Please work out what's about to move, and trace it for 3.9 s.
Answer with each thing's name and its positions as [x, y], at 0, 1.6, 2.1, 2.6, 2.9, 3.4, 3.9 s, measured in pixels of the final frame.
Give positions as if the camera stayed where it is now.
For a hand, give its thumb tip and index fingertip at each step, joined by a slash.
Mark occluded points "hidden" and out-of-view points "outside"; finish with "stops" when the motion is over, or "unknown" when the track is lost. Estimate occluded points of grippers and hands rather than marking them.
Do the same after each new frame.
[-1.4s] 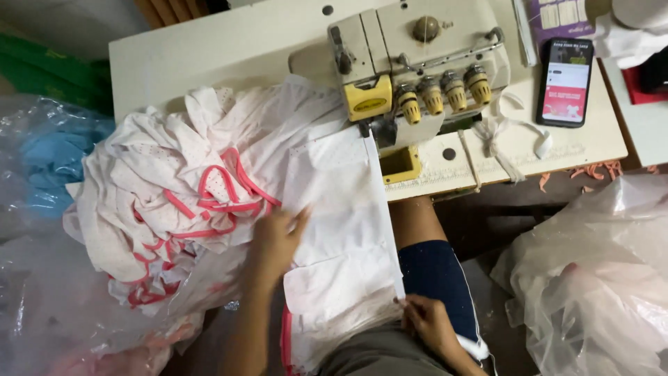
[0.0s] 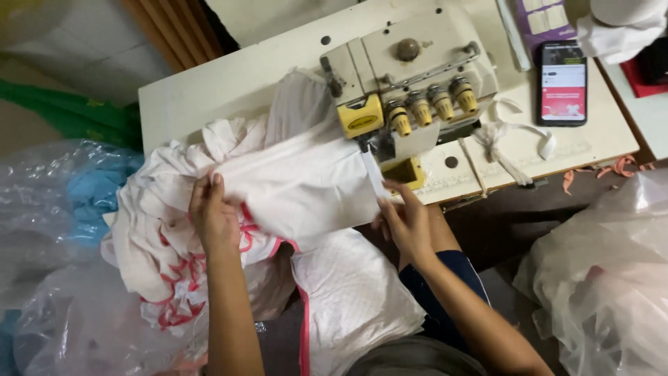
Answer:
white elastic strip: [375, 178] [371, 164] [438, 236] [446, 211] [470, 224] [483, 249] [488, 216]
white garment piece with pink trim: [297, 186] [287, 168] [260, 137] [270, 154] stops
left hand: [218, 176]/[214, 173] [215, 174]/[216, 184] [273, 177]/[273, 177] [457, 297]/[456, 290] [500, 251]/[506, 274] [509, 305]/[495, 301] [507, 220]/[521, 236]
right hand: [379, 201]/[379, 188] [374, 180]/[371, 182] [497, 335]/[503, 331] [489, 213]/[486, 243] [544, 281]/[523, 276] [533, 327]/[524, 353] [534, 357]/outside

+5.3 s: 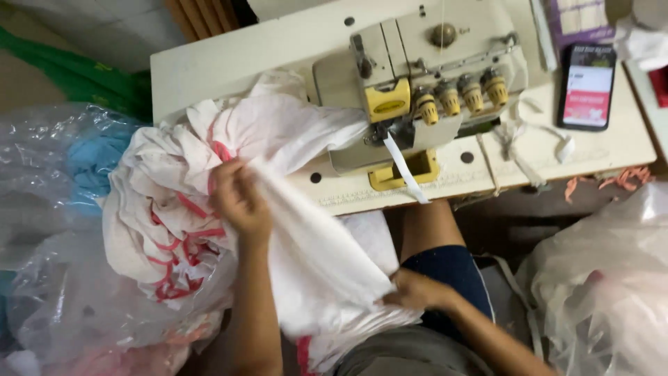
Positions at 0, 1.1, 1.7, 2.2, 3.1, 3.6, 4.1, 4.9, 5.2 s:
white elastic strip: [407, 175] [402, 226] [406, 228] [401, 197] [410, 194] [415, 211] [408, 237] [400, 212] [395, 185]
white garment piece with pink trim: [318, 245] [347, 198] [347, 209] [337, 180] [335, 181] [329, 189] [332, 188] [327, 203] [318, 177]
left hand: [254, 171]/[252, 163] [356, 174]/[357, 160] [287, 254]/[285, 267] [251, 196]/[249, 202] [314, 238]/[305, 231] [305, 234]/[302, 244] [304, 235]/[299, 233] [268, 232]/[271, 244] [255, 193]/[258, 203]
right hand: [379, 303]/[385, 303] [412, 273]/[399, 276] [413, 292]/[417, 307] [408, 235]/[403, 222] [414, 229]/[422, 216] [444, 218]/[441, 199] [415, 277]/[410, 285] [411, 256]/[400, 245] [399, 205]/[397, 197]

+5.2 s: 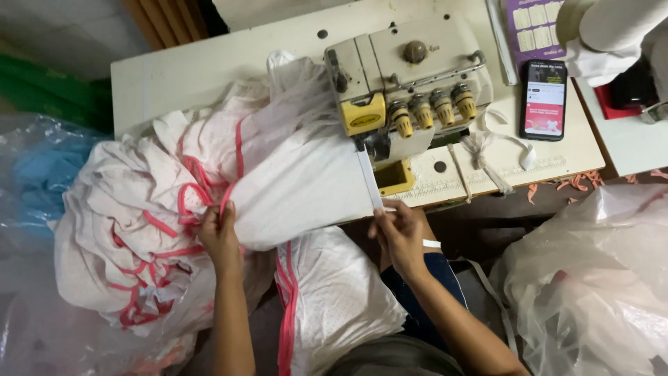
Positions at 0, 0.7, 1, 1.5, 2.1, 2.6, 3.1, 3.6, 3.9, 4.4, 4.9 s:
white elastic strip: [373, 190] [394, 203] [388, 216] [380, 192] [380, 192] [377, 167] [377, 232] [373, 223] [379, 223] [372, 180] [382, 226]
white garment piece with pink trim: [297, 183] [244, 124] [269, 148] [269, 148] [269, 148] [269, 148] [269, 148] [269, 148] [269, 148] hidden hidden
white garment piece with pink trim: [339, 292] [339, 292] [339, 292] [336, 274] [301, 218] [315, 239] [337, 217] [329, 217] [325, 225] [296, 191] [303, 186]
left hand: [230, 203]/[233, 213] [255, 151]/[250, 156] [334, 253]/[332, 253] [346, 243]/[350, 236] [297, 157]/[298, 151] [352, 183]/[354, 166] [343, 186]/[339, 171] [283, 263]/[275, 261] [254, 270]/[250, 275] [215, 188]/[207, 193] [241, 242]/[243, 239]
right hand: [377, 210]/[375, 201] [433, 268]/[433, 264] [453, 271]/[456, 260] [395, 264]/[390, 258] [358, 315]/[372, 315] [386, 179]/[379, 185] [388, 280]/[379, 284] [387, 291]/[381, 292] [395, 291]/[387, 275] [373, 207]/[370, 195] [400, 293]/[398, 296]

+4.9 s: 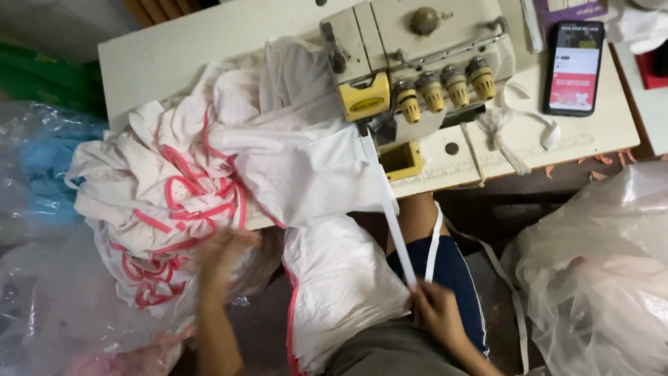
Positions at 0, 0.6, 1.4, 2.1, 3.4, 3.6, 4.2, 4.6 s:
white elastic strip: [391, 217] [382, 207] [371, 181] [363, 203] [363, 203] [363, 203] [376, 201] [385, 220]
white garment piece with pink trim: [308, 172] [325, 207] [265, 141] [261, 153] [222, 151] stops
white garment piece with pink trim: [339, 282] [339, 282] [339, 282] [339, 282] [285, 273] [313, 237] [311, 226] [329, 201]
left hand: [245, 233]/[247, 230] [262, 251]/[260, 261] [191, 142]/[184, 150] [203, 187]/[153, 169] [230, 186]/[239, 183] [320, 139]/[329, 141] [354, 161]/[356, 146] [316, 195]/[311, 197]
right hand: [410, 283]/[408, 286] [397, 260]/[396, 284] [381, 201]/[371, 201] [453, 254]/[455, 235] [363, 312]/[374, 306] [375, 300]/[371, 291] [393, 222]/[379, 220] [401, 283]/[389, 278]

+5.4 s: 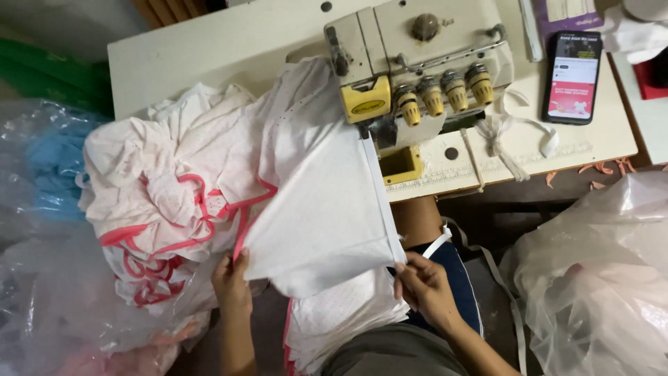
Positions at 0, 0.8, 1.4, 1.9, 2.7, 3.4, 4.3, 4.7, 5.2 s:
white elastic strip: [384, 209] [387, 210] [382, 213] [373, 186] [404, 203] [396, 235] [408, 198] [409, 196] [383, 207]
white garment piece with pink trim: [324, 214] [302, 165] [320, 207] [298, 185] [227, 117] [225, 140] stops
white garment piece with pink trim: [339, 319] [339, 319] [339, 319] [339, 319] [339, 319] [343, 282] [272, 269] [313, 228] [305, 209]
left hand: [246, 250]/[245, 257] [193, 193]/[183, 181] [271, 257]/[269, 266] [236, 205]/[236, 215] [268, 144]/[258, 148] [344, 241]/[346, 240] [227, 208]/[232, 199] [331, 147]/[329, 146] [355, 167]/[357, 150]
right hand: [400, 266]/[389, 259] [402, 263]/[400, 275] [393, 264]/[392, 283] [385, 223]/[384, 212] [437, 270]/[440, 279] [496, 252]/[484, 237] [366, 305]/[373, 302] [407, 214]/[411, 192] [389, 234]/[379, 237]

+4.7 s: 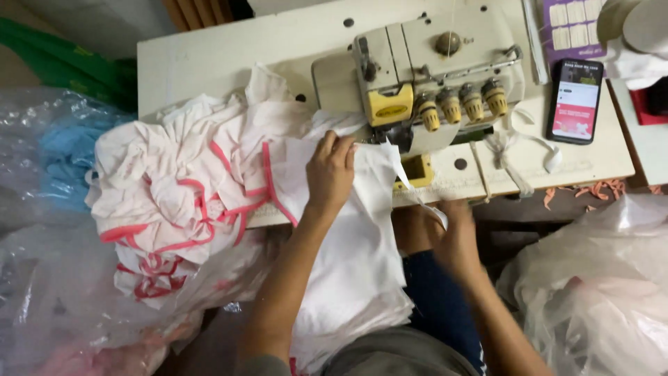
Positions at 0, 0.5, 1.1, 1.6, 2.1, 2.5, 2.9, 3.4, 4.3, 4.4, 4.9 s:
white elastic strip: [423, 204] [402, 209] [388, 223] [398, 223] [390, 174] [399, 225] [388, 191] [398, 204] [400, 211] [418, 225] [422, 226]
white garment piece with pink trim: [344, 219] [337, 202] [337, 197] [337, 214] [316, 182] [320, 178] [319, 181] [334, 206] [307, 112] [272, 112] [308, 142]
left hand: [355, 150]/[354, 149] [379, 169]/[382, 154] [311, 241]/[297, 244] [271, 257]/[268, 266] [237, 185]/[233, 194] [220, 203]/[211, 193] [306, 239]/[301, 238] [273, 233]/[274, 244] [310, 150]/[305, 153] [290, 144]/[279, 142] [344, 253]/[343, 255]
right hand: [421, 220]/[426, 200] [410, 233]/[400, 236] [392, 278]/[395, 252] [409, 281]/[399, 276] [396, 200]/[393, 190] [414, 282]/[408, 279] [392, 224]/[391, 227] [406, 251]/[397, 251] [419, 270]/[414, 279] [453, 310]/[450, 313] [463, 212]/[454, 228]

